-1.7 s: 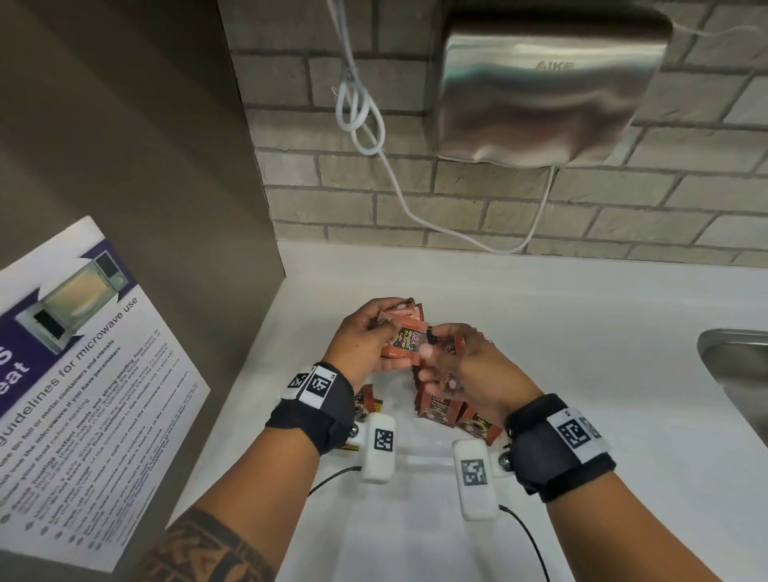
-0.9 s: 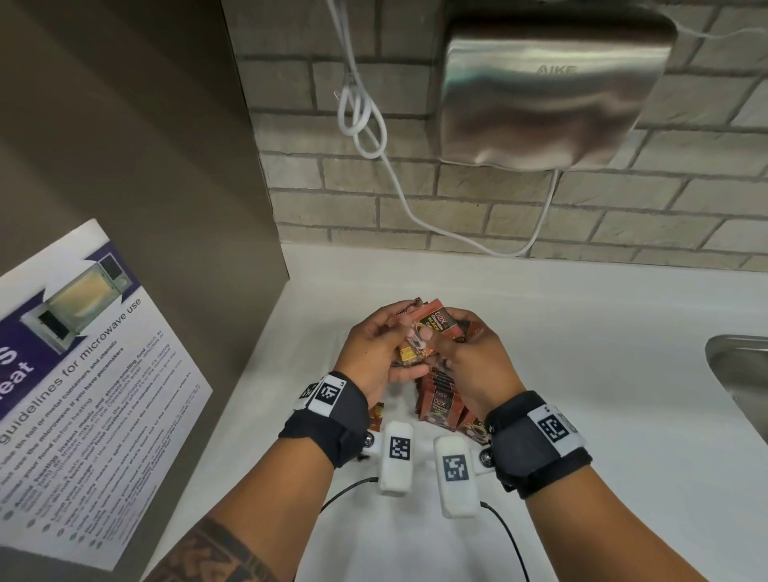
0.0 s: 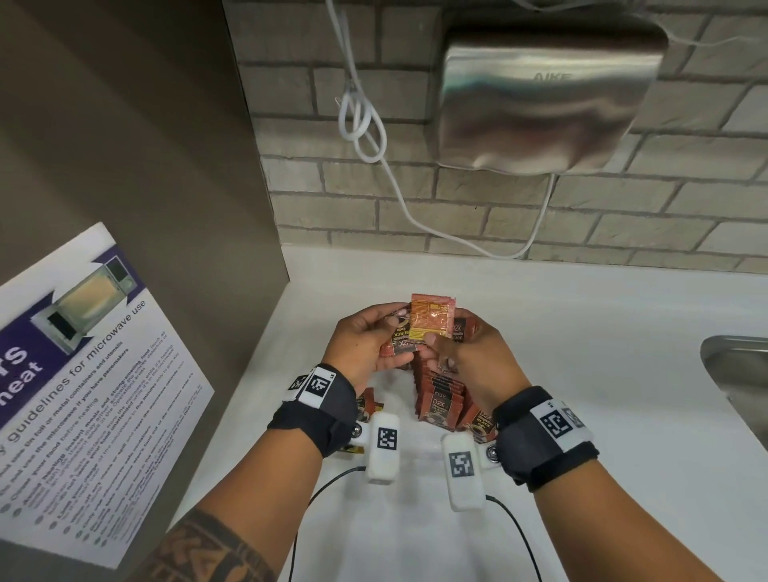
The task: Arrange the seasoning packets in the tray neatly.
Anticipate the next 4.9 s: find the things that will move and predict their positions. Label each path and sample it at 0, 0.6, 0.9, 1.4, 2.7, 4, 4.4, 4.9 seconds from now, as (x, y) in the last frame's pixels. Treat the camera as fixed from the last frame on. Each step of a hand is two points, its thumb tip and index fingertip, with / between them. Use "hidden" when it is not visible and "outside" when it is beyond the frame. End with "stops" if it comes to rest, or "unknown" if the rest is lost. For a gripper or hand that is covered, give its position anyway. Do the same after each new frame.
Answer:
stack of orange seasoning packets: (426, 324) (424, 335) (421, 342) (428, 356) (419, 343) (434, 356) (413, 343) (406, 318)
left hand: (397, 321)/(407, 308) (414, 335)/(414, 315) (415, 336)/(410, 313) (439, 340)/(442, 320) (415, 342)/(416, 304) (444, 379)/(463, 318) (423, 363)/(439, 318) (424, 316)/(430, 284)
right hand: (425, 334)/(430, 323) (456, 328)/(443, 311) (440, 334)/(443, 316) (415, 396)/(402, 378) (411, 353)/(409, 344) (412, 340)/(398, 329) (410, 333)/(403, 336) (410, 327)/(396, 318)

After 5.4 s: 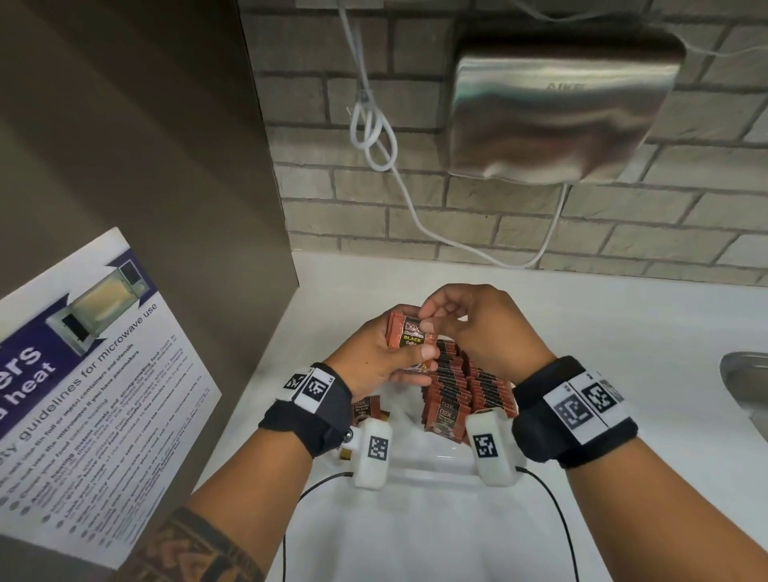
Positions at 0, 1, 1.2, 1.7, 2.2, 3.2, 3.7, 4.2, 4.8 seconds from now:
stack of orange seasoning packets: (412, 337) (398, 356) stops
left hand: (434, 349)/(432, 323) (388, 405)/(386, 399) (391, 404)/(394, 390) (400, 400)/(391, 398) (386, 392)/(388, 394) (371, 390)/(361, 393) (394, 407)/(384, 407) (401, 400)/(390, 399) (396, 400)/(392, 405)
right hand: (424, 323)/(423, 319) (414, 350)/(406, 356) (412, 352)/(403, 359) (414, 358)/(406, 361) (419, 340)/(409, 344) (417, 350)/(407, 357) (414, 355)/(403, 363) (412, 355)/(406, 354) (425, 350)/(412, 353)

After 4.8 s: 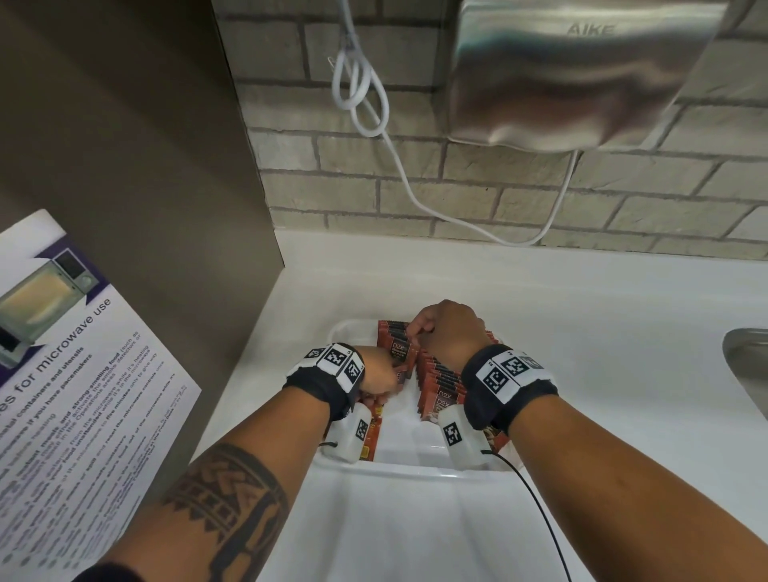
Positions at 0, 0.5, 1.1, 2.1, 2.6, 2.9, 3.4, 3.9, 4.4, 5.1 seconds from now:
left hand: (391, 390)/(387, 395) (392, 388)/(387, 394) (390, 389)/(385, 392) (402, 383)/(391, 389) (400, 378)/(396, 378) (402, 357)/(405, 351) (358, 378)/(348, 381) (382, 392)/(378, 399) (383, 389)/(381, 392) (404, 364)/(409, 350)
right hand: (422, 336)/(408, 340) (421, 342)/(405, 351) (430, 333)/(413, 341) (418, 342)/(408, 349) (424, 337)/(410, 345) (403, 328)/(405, 327) (413, 342)/(411, 348) (411, 339)/(409, 345) (413, 346)/(402, 347) (398, 341)/(399, 335)

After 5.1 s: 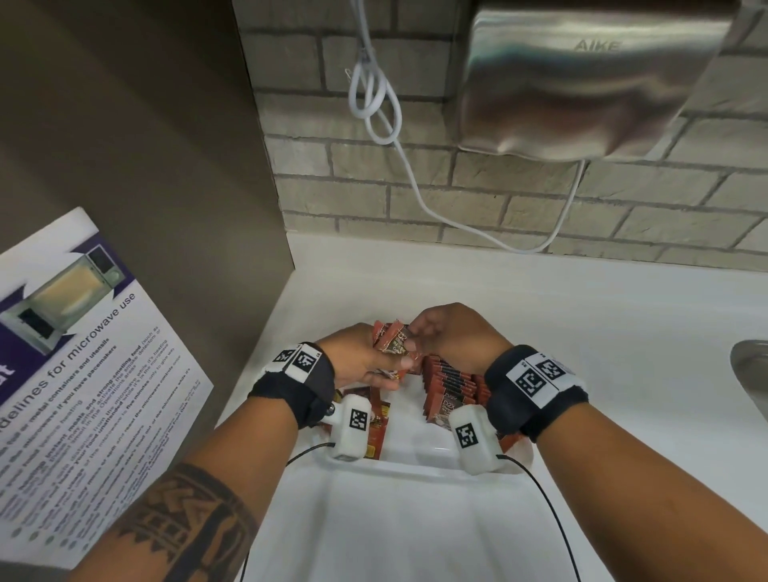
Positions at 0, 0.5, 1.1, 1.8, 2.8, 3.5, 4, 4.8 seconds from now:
left hand: (411, 365)/(417, 351) (412, 370)/(407, 355) (396, 405)/(386, 401) (404, 398)/(386, 404) (409, 367)/(416, 353) (386, 387)/(372, 395) (403, 396)/(396, 389) (366, 397)/(375, 374)
right hand: (406, 342)/(406, 337) (403, 325)/(409, 325) (419, 347)/(406, 355) (421, 345)/(411, 357) (413, 326)/(413, 328) (420, 341)/(410, 347) (416, 356)/(412, 361) (405, 360)/(400, 372)

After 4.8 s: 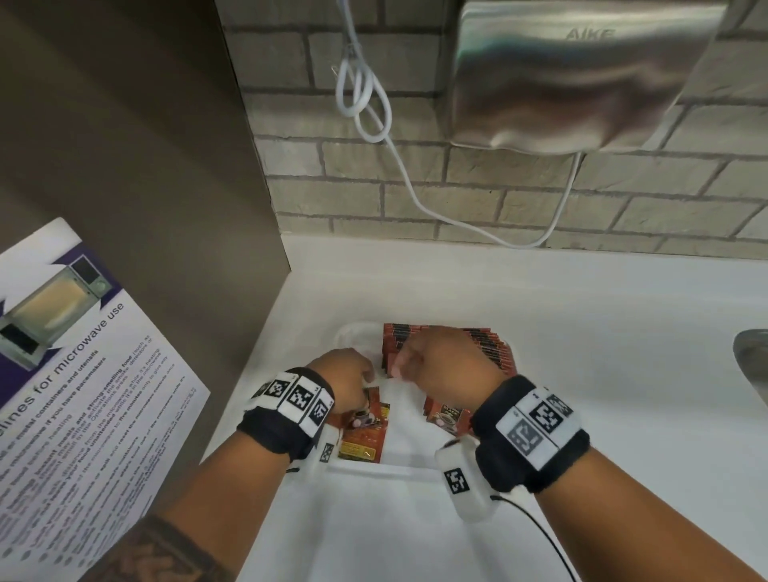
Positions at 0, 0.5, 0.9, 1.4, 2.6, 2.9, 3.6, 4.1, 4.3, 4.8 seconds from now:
small bunch of orange and yellow seasoning packets: (364, 430) (361, 444) (359, 441) (355, 437) (369, 395) (406, 344) (449, 360) (415, 354) (401, 357) (388, 354)
left hand: (364, 399)/(373, 375) (353, 408)/(364, 381) (349, 412)/(365, 382) (329, 408)/(347, 378) (369, 344)/(366, 328) (407, 324)/(420, 302) (418, 321)/(421, 317) (388, 325)/(387, 318) (393, 328)/(390, 318) (390, 314)/(380, 309)
right hand: (402, 362)/(397, 374) (388, 418)/(391, 420) (392, 422)/(395, 415) (381, 430)/(384, 427) (386, 397)/(380, 389) (423, 349)/(416, 329) (442, 351)/(447, 322) (457, 339)/(451, 334) (414, 317)/(428, 301) (382, 355)/(395, 330)

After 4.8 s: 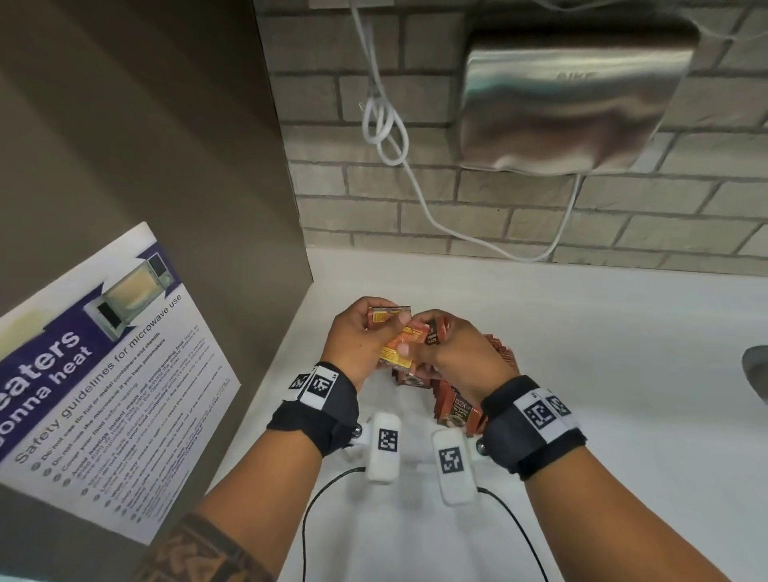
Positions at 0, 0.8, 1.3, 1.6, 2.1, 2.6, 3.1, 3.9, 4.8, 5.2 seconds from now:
small bunch of orange and yellow seasoning packets: (402, 337) (412, 336) (414, 333) (424, 321) (420, 321) (444, 320) (435, 322) (417, 334) (410, 358) (412, 368)
left hand: (404, 313)/(396, 310) (407, 323)/(413, 311) (407, 314)/(401, 307) (414, 320)/(405, 309) (406, 318)/(406, 320) (451, 344)/(420, 341) (443, 329)/(447, 325) (441, 355)/(436, 326) (386, 400)/(403, 397) (393, 407)/(403, 405)
right hand: (396, 348)/(408, 327) (413, 335)/(435, 300) (419, 339)/(421, 322) (406, 347)/(410, 320) (427, 330)/(429, 305) (432, 319)/(424, 297) (422, 300)/(404, 310) (425, 318)/(429, 311) (425, 354)/(415, 364) (430, 366)/(418, 376)

